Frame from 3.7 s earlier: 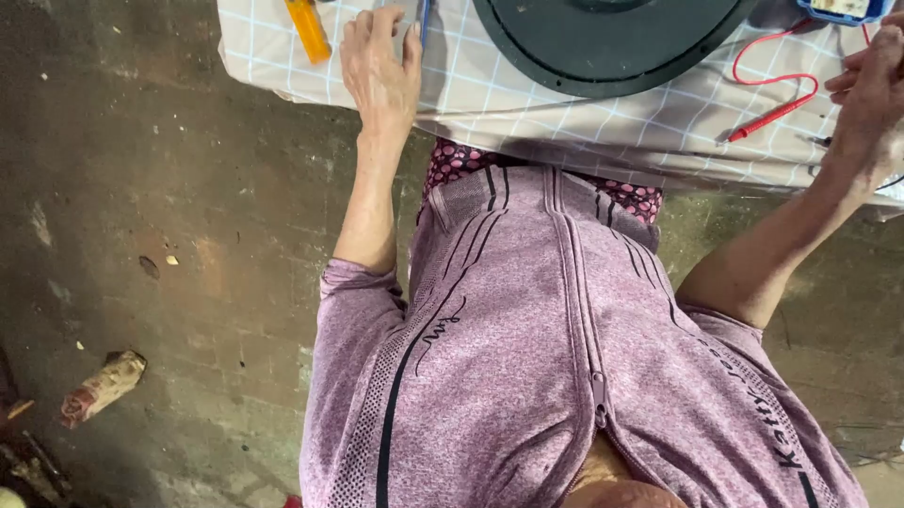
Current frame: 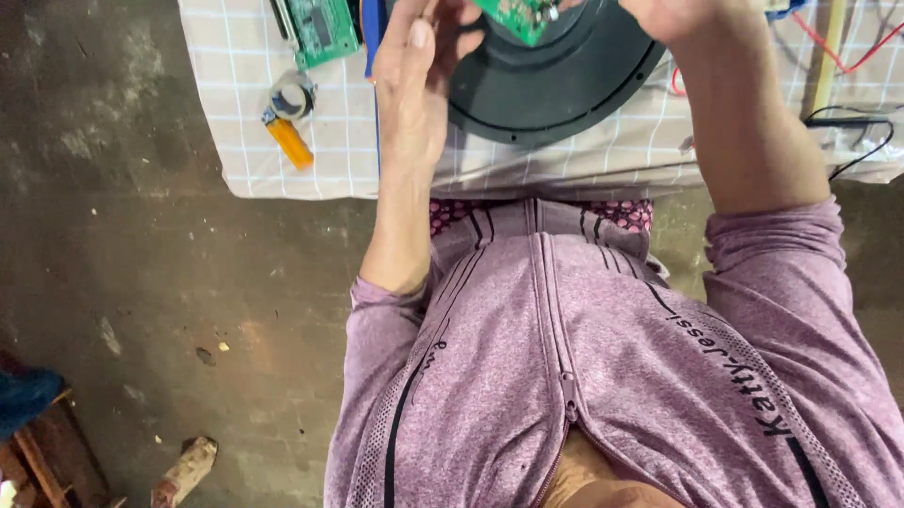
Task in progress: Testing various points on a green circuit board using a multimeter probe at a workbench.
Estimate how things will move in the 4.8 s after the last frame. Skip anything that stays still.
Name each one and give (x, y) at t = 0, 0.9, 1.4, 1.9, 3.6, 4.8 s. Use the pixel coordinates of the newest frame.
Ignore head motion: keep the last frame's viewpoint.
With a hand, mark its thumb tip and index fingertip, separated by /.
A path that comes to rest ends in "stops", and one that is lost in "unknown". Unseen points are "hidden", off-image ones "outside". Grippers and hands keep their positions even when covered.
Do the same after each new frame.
green circuit board with copper terminals: (528, 11) (529, 87) (533, 89) (537, 90) (498, 110) (536, 121)
red multimeter probe: (738, 127) (738, 127) (738, 127) (738, 127) hidden (713, 104)
left hand: (424, 29)/outside (465, 74)/(466, 48) (479, 67)/(484, 66) (488, 57)/(489, 46) (453, 88)/(433, 94) (498, 101)/(501, 72)

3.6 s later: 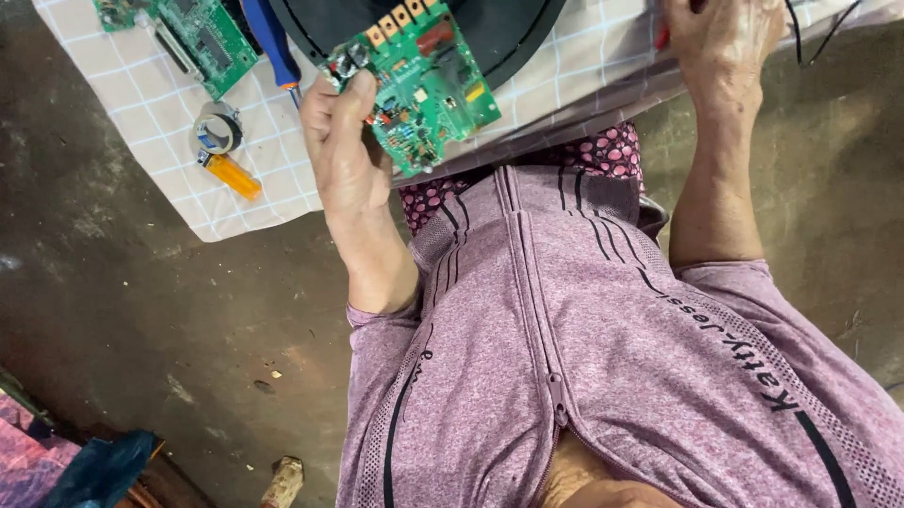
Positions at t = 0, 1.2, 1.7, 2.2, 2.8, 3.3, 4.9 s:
green circuit board with copper terminals: (417, 90) (440, 94) (456, 99) (466, 95) (479, 94) (478, 96) (474, 105)
red multimeter probe: hidden (634, 8) (605, 22) (604, 16) (596, 28) (609, 17) (622, 13)
left hand: (358, 83)/(344, 95) (393, 85)/(384, 54) (401, 86)/(387, 51) (405, 93)/(395, 63) (418, 100)/(417, 51) (432, 108)/(423, 49) (420, 103)/(419, 46)

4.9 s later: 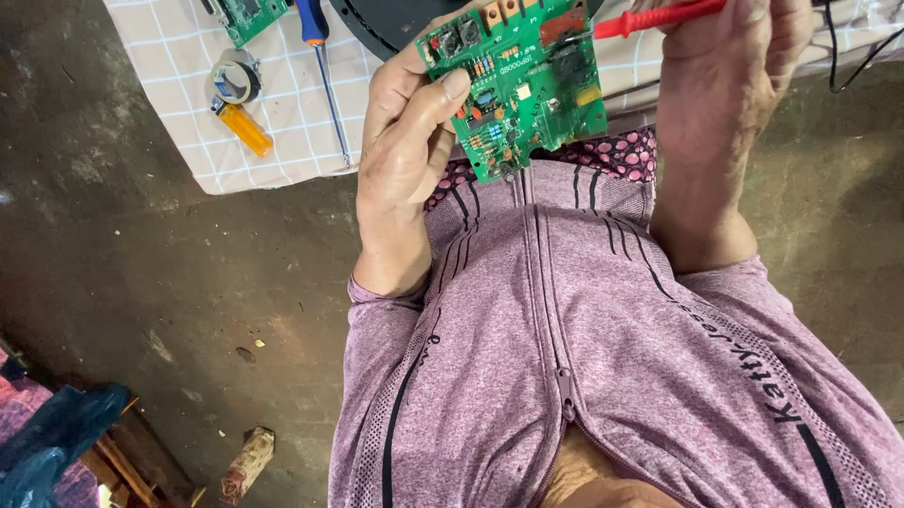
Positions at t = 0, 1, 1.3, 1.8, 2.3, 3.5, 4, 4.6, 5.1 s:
green circuit board with copper terminals: (516, 85) (507, 76) (504, 74) (502, 77) (505, 79) (501, 70) stops
red multimeter probe: (675, 13) (677, 19) (665, 24) (662, 26) (663, 30) (628, 87) (617, 90) (605, 90) (617, 91)
left hand: (462, 75)/(470, 16) (445, 75)/(437, 25) (446, 68)/(451, 11) (442, 69)/(451, 16) (441, 69)/(451, 16) (441, 71)/(445, 36) (441, 68)/(447, 28) (445, 70)/(447, 24) (445, 67)/(467, 33)
right hand: outside outside (721, 9)/(671, 15) (721, 9)/(671, 14) (720, 22)/(702, 12) (652, 118)/(642, 76) (635, 123)/(631, 85) (612, 124)/(613, 88) (618, 116)/(626, 81)

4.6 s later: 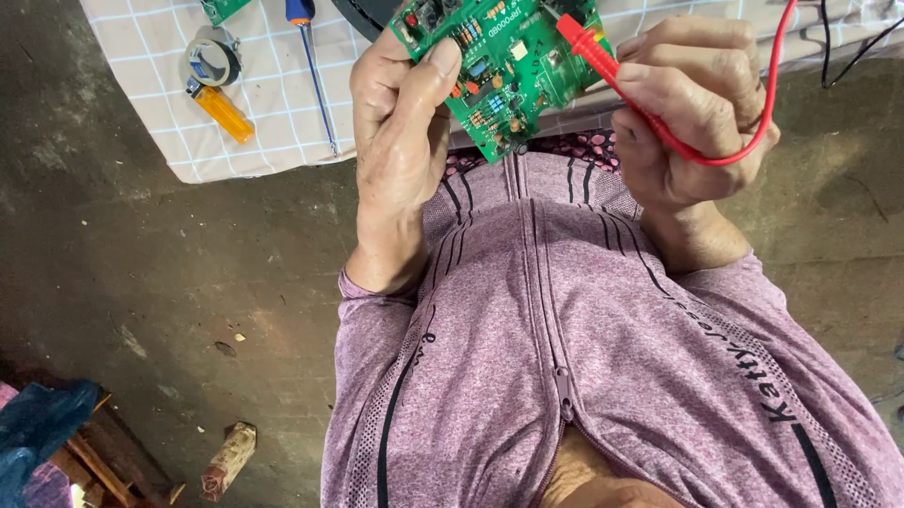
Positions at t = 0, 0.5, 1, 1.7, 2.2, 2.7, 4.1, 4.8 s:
red multimeter probe: (621, 79) (633, 81) (621, 76) (647, 83) (640, 83) (640, 75) (665, 69) (667, 76)
left hand: (448, 55)/(452, 5) (450, 51)/(475, 15) (449, 47)/outside (449, 52)/(455, 4) (453, 52)/(470, 1) (450, 54)/outside (442, 47)/outside (434, 50)/(438, 12)
right hand: (629, 115)/(628, 77) (634, 107)/(641, 71) (624, 102)/(620, 74) (650, 104)/(663, 68) (645, 101)/(649, 68) (640, 93)/(651, 52) (666, 80)/(676, 43) (665, 94)/(674, 49)

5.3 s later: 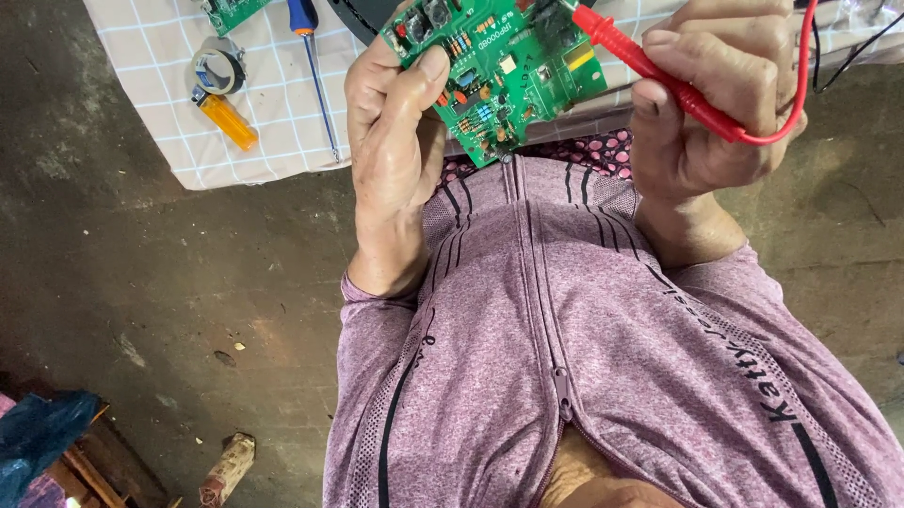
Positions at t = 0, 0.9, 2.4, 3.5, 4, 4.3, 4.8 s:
green circuit board with copper terminals: (499, 61) (498, 42) (528, 43) stops
red multimeter probe: (654, 72) (664, 60) (606, 97) (591, 90) (598, 91) (600, 95) (592, 96)
left hand: (438, 58)/(438, 10) (425, 40)/outside (515, 87)/outside (500, 81)/outside (502, 83)/outside (499, 83)/outside (494, 89)/outside
right hand: (654, 87)/(657, 44) (652, 80)/(658, 52) (593, 107)/(592, 78) (577, 108)/(576, 70) (580, 98)/(585, 69) (589, 103)/(586, 74) (572, 111)/(576, 77)

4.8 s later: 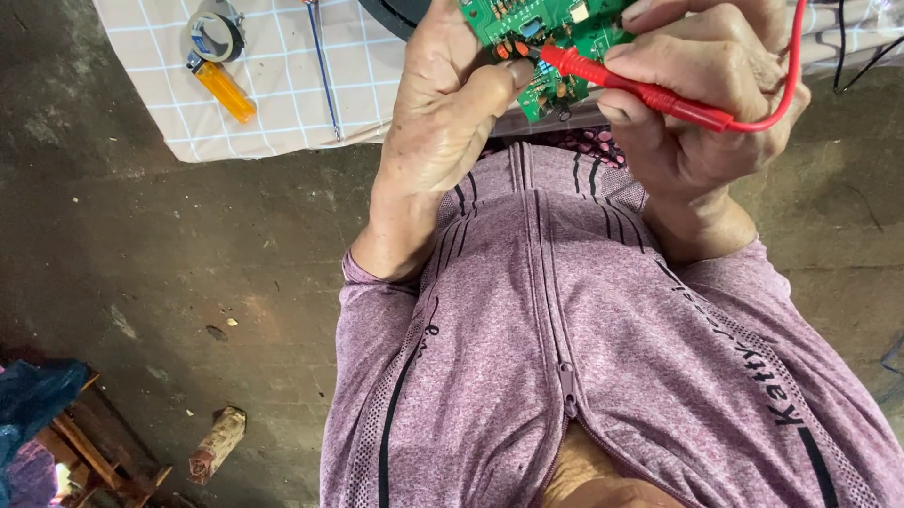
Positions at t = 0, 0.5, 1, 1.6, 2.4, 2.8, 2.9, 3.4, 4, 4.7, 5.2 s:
green circuit board with copper terminals: (559, 24) (550, 26) (525, 6) outside outside outside outside outside outside outside outside
red multimeter probe: (633, 86) (614, 89) (623, 57) (627, 64) (609, 37) (598, 38) (599, 38) outside outside (664, 6) (629, 1)
left hand: (516, 73)/outside (523, 62)/(508, 5) (499, 29)/outside (504, 39)/outside outside (484, 11)/outside (485, 6)/outside outside outside outside outside
right hand: (613, 102)/(614, 64) (598, 89)/(588, 59) (602, 53)/(578, 26) (600, 52)/(582, 37) (586, 30)/(572, 4) (577, 21)/(560, 7) (575, 38)/(557, 0) outside outside outside outside

